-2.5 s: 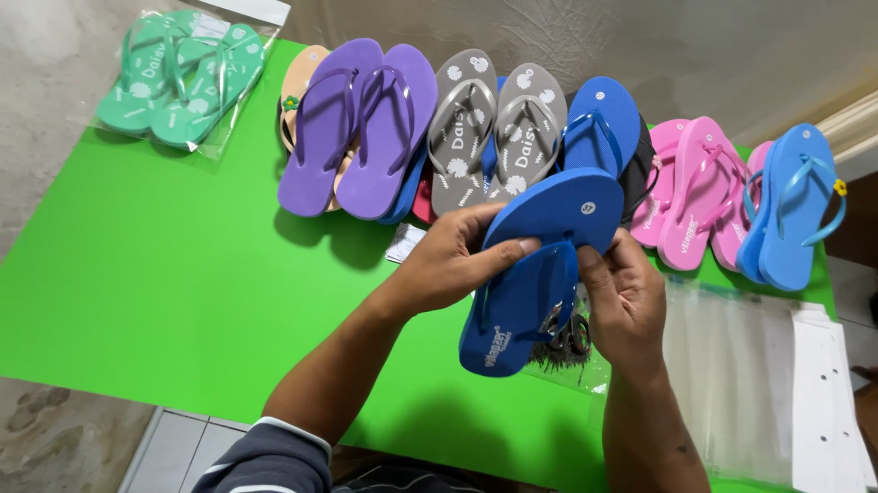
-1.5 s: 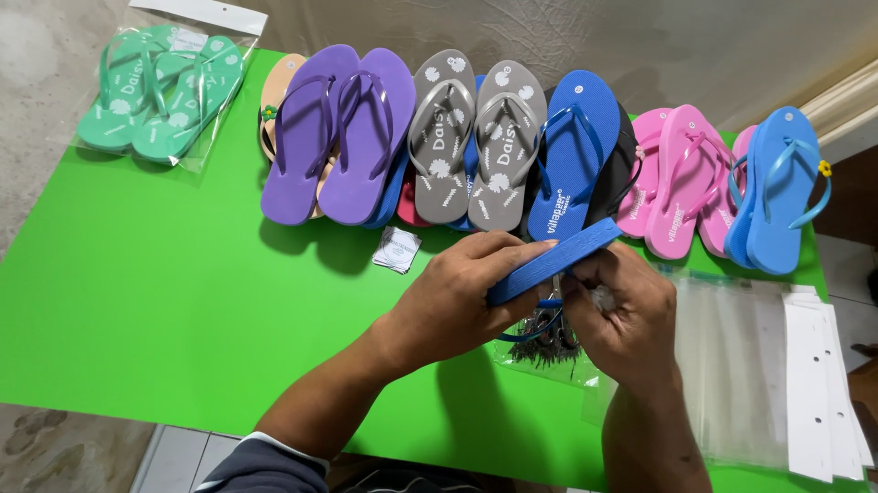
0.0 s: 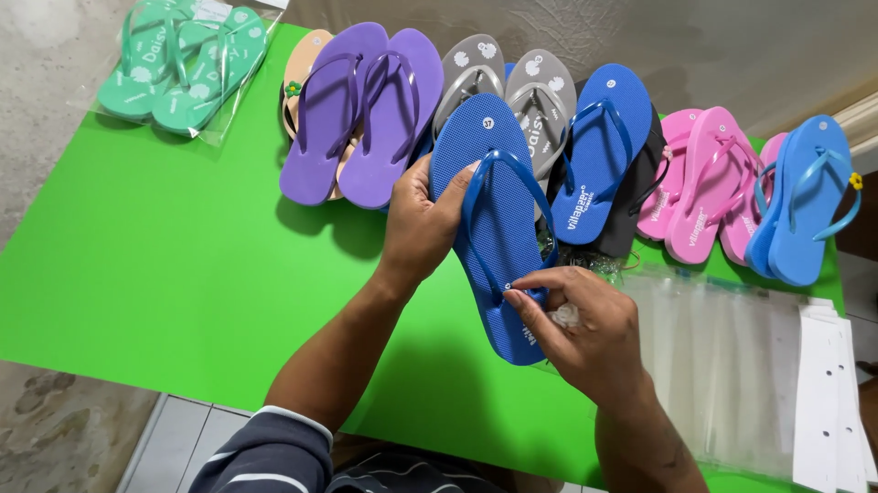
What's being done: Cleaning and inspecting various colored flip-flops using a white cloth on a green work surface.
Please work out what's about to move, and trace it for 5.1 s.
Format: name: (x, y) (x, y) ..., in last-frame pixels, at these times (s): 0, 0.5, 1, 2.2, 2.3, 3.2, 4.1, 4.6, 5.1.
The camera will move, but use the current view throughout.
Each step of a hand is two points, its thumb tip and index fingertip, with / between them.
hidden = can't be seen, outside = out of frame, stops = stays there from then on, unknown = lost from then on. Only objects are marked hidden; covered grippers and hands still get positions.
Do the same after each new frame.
blue flip-flop: (491, 226) (500, 224) (474, 200) (437, 269) (403, 289) (391, 337) (412, 307) (409, 305) (415, 314)
crumpled white cloth: (564, 316) (560, 308) (593, 306) (543, 328) (544, 325) (535, 327) (537, 325) (539, 324) hidden
left hand: (474, 166)/(482, 157) (491, 163)/(485, 170) (457, 139)/(454, 154) (429, 200)/(436, 198) (393, 220)/(401, 214) (380, 290)/(378, 285) (407, 258)/(401, 256) (401, 257)/(397, 256) (404, 254)/(398, 249)
right hand: (509, 297)/(518, 288) (505, 288)/(507, 277) (539, 274)/(541, 270) (518, 303)/(511, 304) (517, 303)/(513, 306) (505, 304)/(503, 313) (508, 299)/(507, 307) (509, 299)/(506, 307) (515, 295)/(510, 307)

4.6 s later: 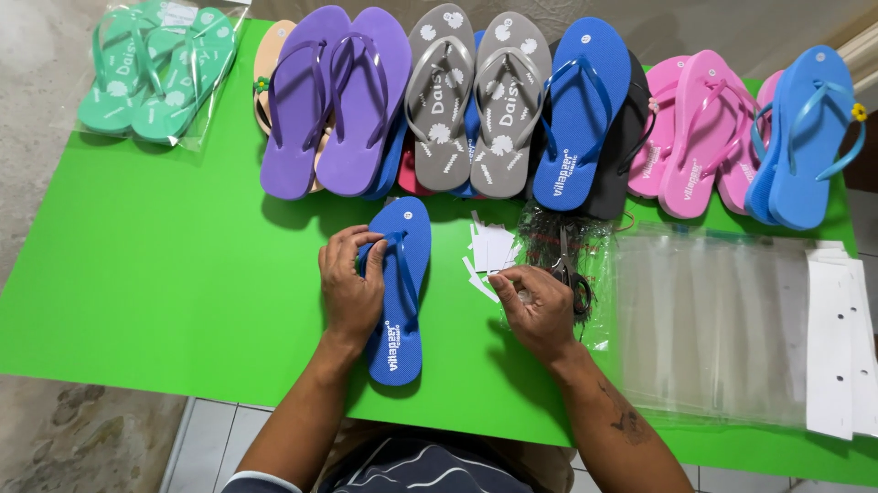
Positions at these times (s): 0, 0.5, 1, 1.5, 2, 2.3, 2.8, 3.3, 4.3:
blue flip-flop: (582, 114) (582, 114) (582, 114) (582, 114) (582, 114) (576, 119) (627, 101) (504, 167) (534, 183)
crumpled white cloth: (525, 294) hidden hidden hidden (642, 166) (611, 168) (629, 212) (598, 225) (609, 223)
left hand: (383, 242)/(379, 241) (381, 238)/(374, 233) (415, 144)/(409, 140) (433, 133)/(431, 127) (431, 150)/(427, 134) (454, 154)/(453, 143) (456, 131)/(453, 99) (492, 147)/(491, 107) (528, 198)/(531, 127)
right hand: (492, 273)/(492, 281) (498, 268)/(496, 280) (487, 284)/(492, 286) (499, 271)/(500, 280) (613, 129)/(630, 117) (589, 138)/(593, 138) (649, 151)/(648, 153) (569, 203)/(568, 182) (567, 188)/(572, 169)

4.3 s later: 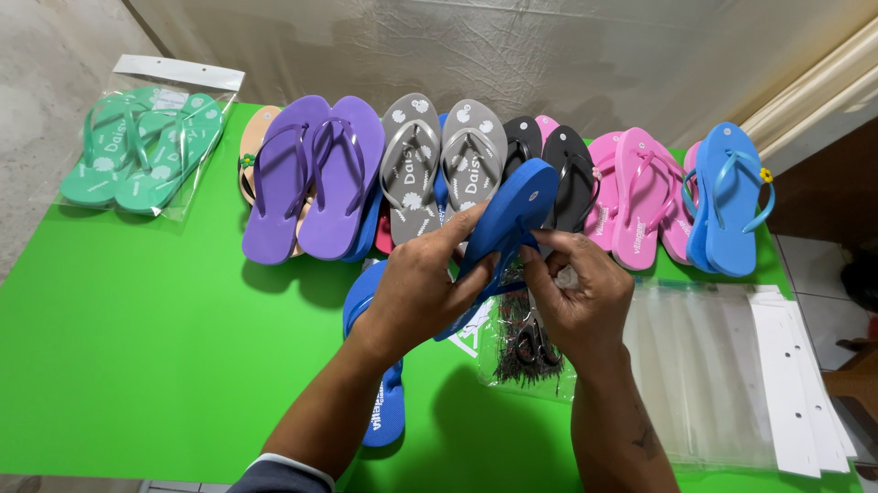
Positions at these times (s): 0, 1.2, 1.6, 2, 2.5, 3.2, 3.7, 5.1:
blue flip-flop: (499, 244) (491, 253) (514, 262) (516, 267) (464, 240) (440, 234) (430, 249) (424, 234)
crumpled white cloth: (565, 277) (588, 259) (563, 263) (542, 266) (513, 271) (538, 276) (525, 292) (506, 296)
left hand: (494, 258)/(493, 197) (492, 247)/(488, 203) (517, 265)/(515, 217) (524, 267)/(520, 224) (459, 213)/(446, 198) (415, 197)/(398, 196) (411, 248)/(468, 170) (393, 210)/(411, 162)
right hand: (527, 248)/(530, 231) (593, 259)/(595, 235) (559, 253)/(550, 238) (567, 250)/(555, 300) (536, 262)/(513, 275) (499, 274)/(524, 263) (498, 284)/(499, 294) (517, 278)/(493, 296)

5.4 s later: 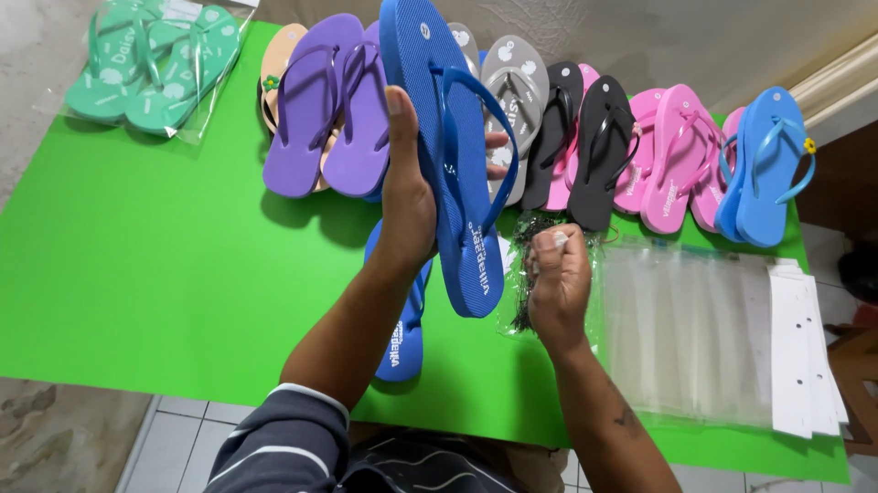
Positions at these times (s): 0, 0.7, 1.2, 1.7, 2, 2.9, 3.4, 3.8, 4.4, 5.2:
blue flip-flop: (450, 157) (405, 332) (452, 375) (456, 344) (457, 346) (455, 385) (460, 401) (458, 411) (455, 417) (451, 383)
crumpled white cloth: (560, 241) (531, 282) (515, 305) (518, 320) (519, 329) (502, 327) (530, 325) (502, 361) (512, 366) (497, 362)
left hand: (387, 102)/(487, 113) (373, 290)/(433, 260) (433, 334)/(435, 313) (432, 295)/(438, 281) (437, 292)/(440, 278) (460, 344)/(461, 314) (459, 357)/(462, 330) (464, 381)/(464, 346) (440, 379)/(473, 357) (432, 375)/(462, 331)
right hand: (545, 236)/(539, 251) (491, 302)/(493, 323) (519, 307)/(502, 301) (525, 294)/(507, 304) (540, 310)/(509, 321) (496, 325)/(502, 312) (516, 323)/(532, 314) (488, 363)/(499, 351) (495, 366)/(512, 353) (483, 355)/(484, 350)

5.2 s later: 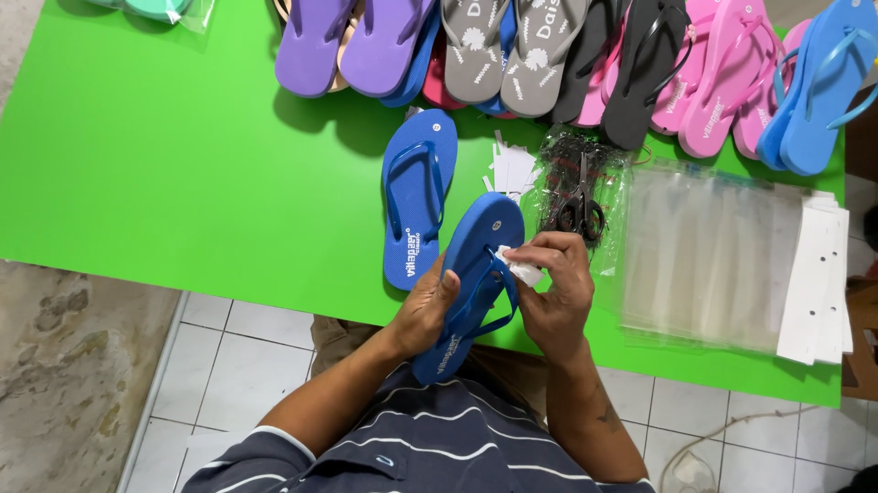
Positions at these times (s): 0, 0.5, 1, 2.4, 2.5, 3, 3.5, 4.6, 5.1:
blue flip-flop: (417, 197) (417, 197) (417, 197) (417, 197) (417, 197) (417, 197) (417, 197) (408, 225) (406, 226)
blue flip-flop: (473, 285) (468, 272) (466, 243) (422, 206) (413, 200) (394, 208) (421, 243) (485, 222) (477, 219)
crumpled white cloth: (521, 267) (566, 252) (486, 267) (457, 296) (467, 307) (463, 289) (482, 293) hidden (505, 276)
left hand: (456, 275)/(486, 237) (450, 264)/(477, 222) (453, 232)/(462, 186) (400, 200)/(426, 176) (392, 197)/(417, 174) (362, 204)/(385, 173) (393, 221)/(385, 194) (444, 324)/(423, 279) (424, 276)/(383, 226)
right hand: (507, 260)/(509, 254) (549, 246)/(563, 239) (480, 264)/(481, 245) (454, 301)/(452, 287) (460, 311)/(459, 300) (455, 294)/(459, 282) (467, 290)/(457, 284) (493, 262)/(505, 285) (486, 258)/(509, 250)

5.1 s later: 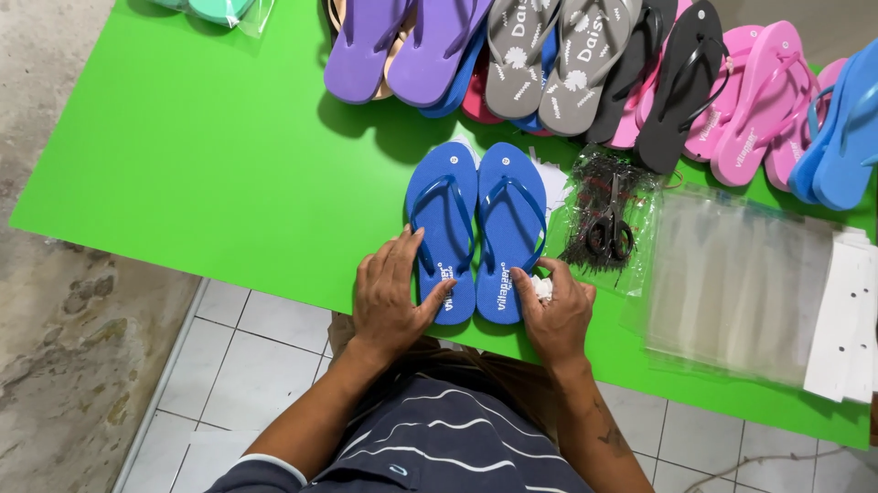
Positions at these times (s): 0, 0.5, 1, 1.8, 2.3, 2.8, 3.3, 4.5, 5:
crumpled white cloth: (542, 288) (548, 285) (623, 239) (677, 211) stops
left hand: (455, 283)/(419, 231) (461, 285)/(423, 227) (461, 282)/(420, 229) (478, 299)/(441, 249) (624, 295)/(641, 238) (634, 299)/(632, 236) stops
right hand: (516, 270)/(538, 264) (515, 272)/(533, 259) (592, 252)/(606, 240) (704, 208)/(696, 198) (642, 209)/(652, 224) (661, 176)/(666, 179) (620, 152)/(614, 150) (669, 101)/(662, 102) (673, 95)/(671, 98)

